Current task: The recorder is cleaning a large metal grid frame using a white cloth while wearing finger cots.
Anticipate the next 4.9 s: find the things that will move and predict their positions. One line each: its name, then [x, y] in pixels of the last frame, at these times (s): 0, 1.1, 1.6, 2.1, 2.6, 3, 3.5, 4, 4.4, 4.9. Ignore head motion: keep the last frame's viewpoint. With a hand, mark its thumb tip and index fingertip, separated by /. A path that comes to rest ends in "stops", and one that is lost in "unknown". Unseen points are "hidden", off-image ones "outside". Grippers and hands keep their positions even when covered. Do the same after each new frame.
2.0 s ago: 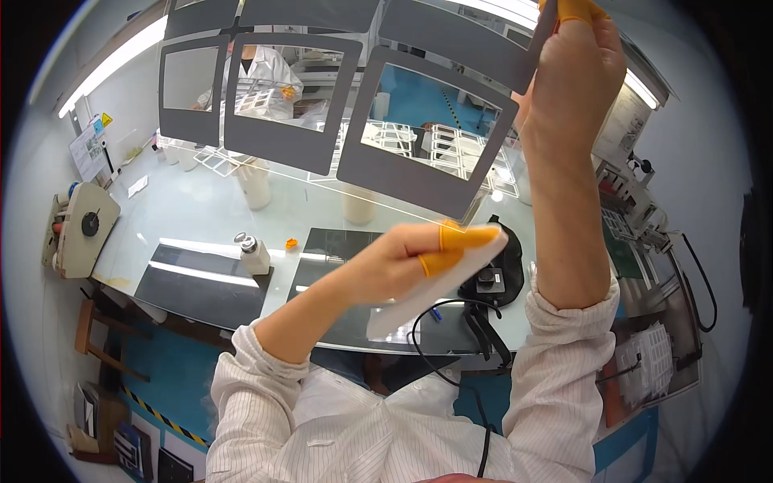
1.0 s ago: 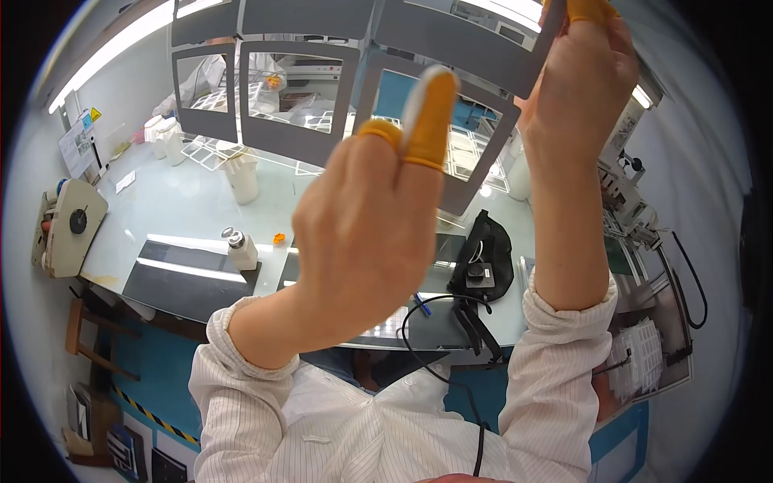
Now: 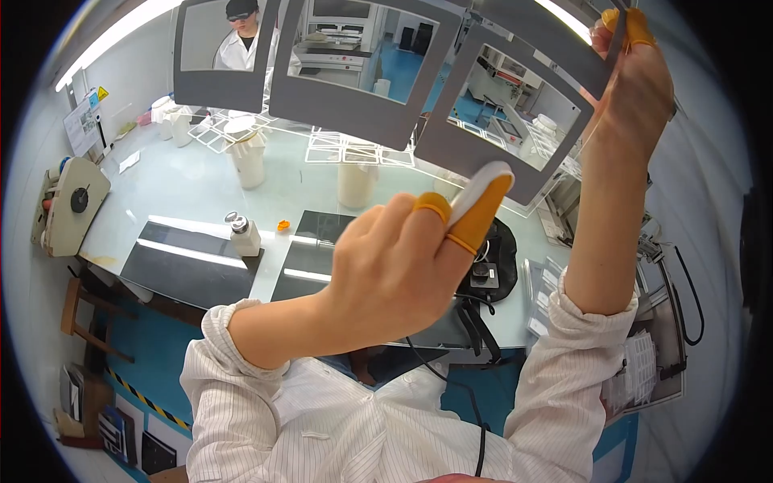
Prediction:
clear sheet with gray grid frames: [380, 42] [379, 38] [387, 50] [362, 59] [393, 64] [416, 57] [448, 59] [455, 73] [459, 66] [441, 72]
white cloth: [477, 187] [432, 72] [438, 316] [377, 231] [401, 261] [423, 285] [379, 244] [339, 238] [348, 271] [394, 280]
left hand: [451, 233]/[455, 211] [414, 156]/[430, 118] [455, 283]/[483, 269] [363, 166]/[403, 106] [399, 226]/[428, 214] [439, 256]/[463, 246] [375, 209]/[399, 196] [297, 191]/[340, 147] [344, 228]/[372, 216] [393, 240]/[422, 207]
right hand: [636, 13]/[611, 15] [659, 25]/[637, 8] [640, 52]/[618, 35] [610, 55]/[601, 40] [631, 33]/[613, 15] [631, 70]/[624, 53] [636, 78]/[618, 72] [629, 104]/[620, 85] [638, 101]/[629, 87] [631, 104]/[621, 85]

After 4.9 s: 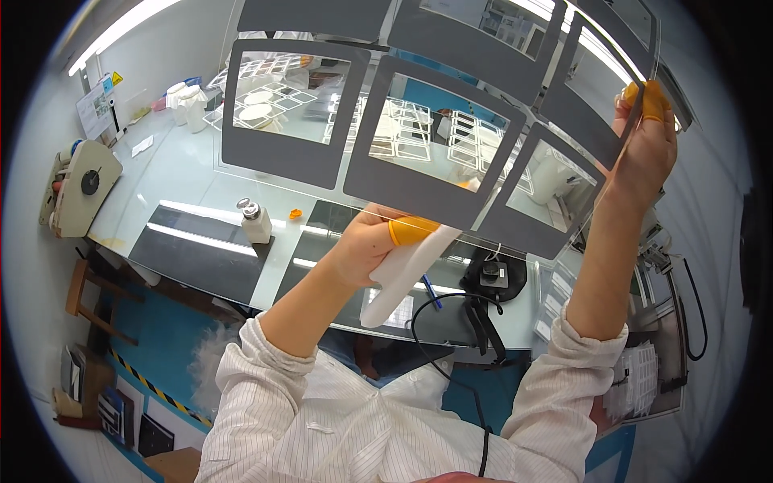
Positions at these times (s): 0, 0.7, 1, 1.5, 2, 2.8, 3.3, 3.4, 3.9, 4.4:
clear sheet with gray grid frames: [459, 66] [529, 82] [552, 78] [556, 96] [565, 92] [540, 125] [530, 143] [522, 133] [491, 129] [453, 198]
white cloth: [405, 272] [373, 268] [364, 256] [388, 226] [313, 188] [309, 197] [310, 209] [305, 202] [295, 204] [296, 244]
left hand: [405, 231]/[436, 199] [383, 232]/[407, 215] [367, 215]/[395, 206] [393, 176]/[420, 157] [280, 151]/[320, 104] [290, 152]/[319, 124] [317, 166]/[328, 136] [307, 158]/[318, 129] [288, 155]/[300, 130] [307, 205]/[313, 196]
right hand: [647, 107]/[637, 88] [655, 121]/[643, 121] [662, 126]/[646, 128] [663, 126]/[648, 125] [674, 142]/[660, 143] [658, 170]/[653, 163] [662, 182]/[657, 172] [668, 185]/[663, 172] [658, 187]/[658, 169] [609, 238]/[622, 219]

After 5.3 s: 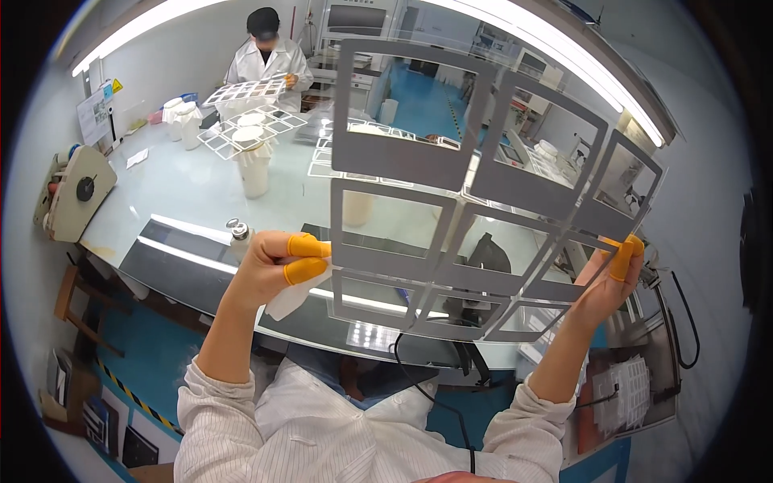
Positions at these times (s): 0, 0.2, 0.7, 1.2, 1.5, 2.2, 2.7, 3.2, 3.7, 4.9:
clear sheet with gray grid frames: [495, 242] [501, 237] [510, 237] [506, 253] [505, 260] [494, 265] [494, 258] [496, 259] [449, 256] [407, 280]
white cloth: [296, 293] [298, 304] [299, 268] [328, 202] [296, 204] [307, 200] [298, 192] [304, 165] [395, 154] [418, 202]
left hand: [318, 265]/[326, 252] [327, 285]/[333, 268] [309, 238]/[332, 213] [293, 127]/[347, 123] [295, 144]/[338, 111] [303, 125]/[340, 101] [305, 120]/[325, 99] [275, 112]/[318, 104] [374, 130]/[399, 123] [411, 163]/[444, 162]
right hand: [626, 254]/[630, 238] [628, 253]/[631, 238] [629, 255]/[633, 239] [617, 257]/[617, 240] [614, 262]/[617, 244] [614, 262]/[616, 245] [618, 260]/[621, 242] [621, 260]/[621, 242] [610, 253]/[613, 229] [582, 242]/[578, 218]

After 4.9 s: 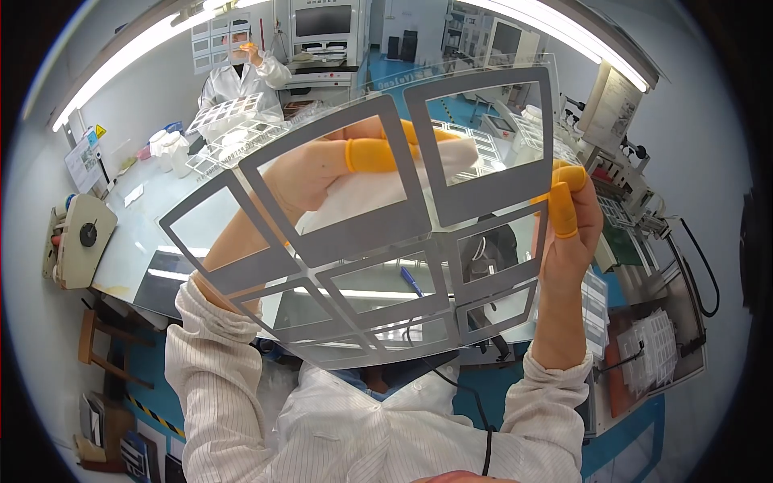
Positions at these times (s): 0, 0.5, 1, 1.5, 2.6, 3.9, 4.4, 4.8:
clear sheet with gray grid frames: [386, 266] [381, 270] [379, 273] hidden [392, 208] [365, 134] [229, 156] [194, 214]
white cloth: [380, 187] [310, 161] [373, 173] [388, 170] [453, 172] [383, 327] [277, 331] [220, 329]
left hand: [364, 151]/[399, 143] [302, 91]/[345, 86] [321, 102]/[379, 97] [346, 122]/[390, 113] [408, 235]/[419, 199] [394, 296]/[378, 291] [274, 249]/[269, 251] [188, 303]/[196, 297]
right hand: [563, 197]/[555, 173] [557, 204]/[550, 176] [543, 203]/[535, 175] unknown

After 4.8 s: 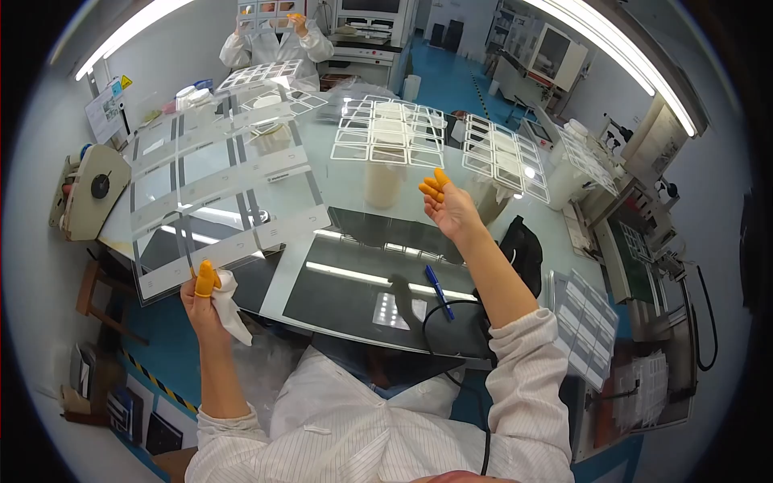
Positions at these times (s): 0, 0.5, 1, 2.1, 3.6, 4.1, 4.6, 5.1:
clear sheet with gray grid frames: [217, 181] [211, 195] [217, 198] [317, 156] [380, 127] stops
white cloth: [230, 308] [222, 317] [226, 314] [285, 252] [344, 181] [343, 244] [271, 253] [268, 215]
white grid frame sheet: [389, 130] [377, 129] [388, 114] [512, 152] [512, 159] stops
left hand: [198, 276]/[208, 271] [188, 292]/[193, 286] [197, 287]/[201, 283] [278, 213]/[287, 222] [352, 152]/[359, 160] [356, 209]/[355, 225] [271, 214]/[274, 214] [268, 216]/[266, 207]
right hand: [436, 174]/[425, 184] [437, 166]/[431, 168] [456, 140]/[450, 138] [556, 188]/[552, 188] [556, 213]/[545, 222] [552, 331]/[577, 329] [550, 351]/[564, 339] [565, 346]/[569, 339]

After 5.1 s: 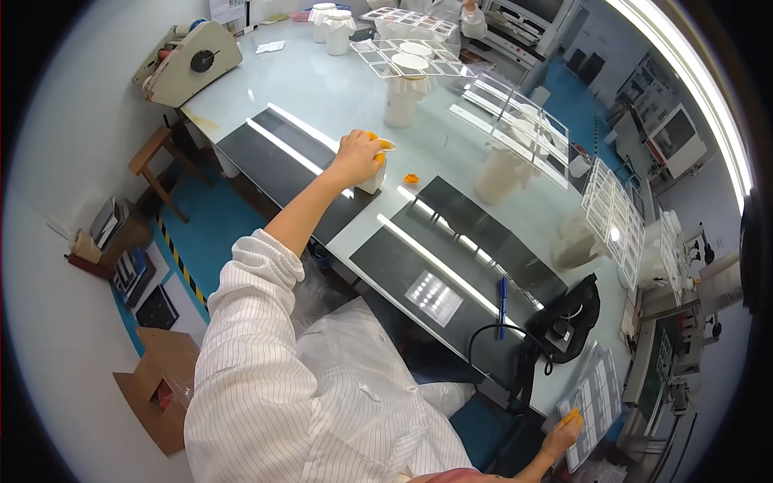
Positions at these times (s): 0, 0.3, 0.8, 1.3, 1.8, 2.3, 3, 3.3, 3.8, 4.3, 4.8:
clear sheet with gray grid frames: [594, 405] [592, 404] [658, 375] [633, 309] [427, 399] [487, 286] [553, 360] [564, 375] [537, 352] [539, 355] [542, 368]
left hand: [378, 155]/[379, 146] [375, 150]/[374, 136] [446, 177]/[452, 169] [571, 270]/[580, 304] [315, 274]/[343, 254] [335, 220]/[351, 210] [567, 265]/[579, 250] [550, 276]/[569, 262] [560, 254]/[560, 244] [503, 293]/[506, 289] [488, 323]/[487, 318]
right hand: [570, 414]/[576, 410] [578, 420]/[586, 416] [680, 445]/[682, 447] [684, 418]/[698, 413] [404, 427]/[411, 419] [561, 283]/[561, 262] [529, 343]/[529, 323] [519, 346]/[524, 331] [515, 342]/[515, 325] [512, 337]/[510, 321] [533, 304]/[530, 298]

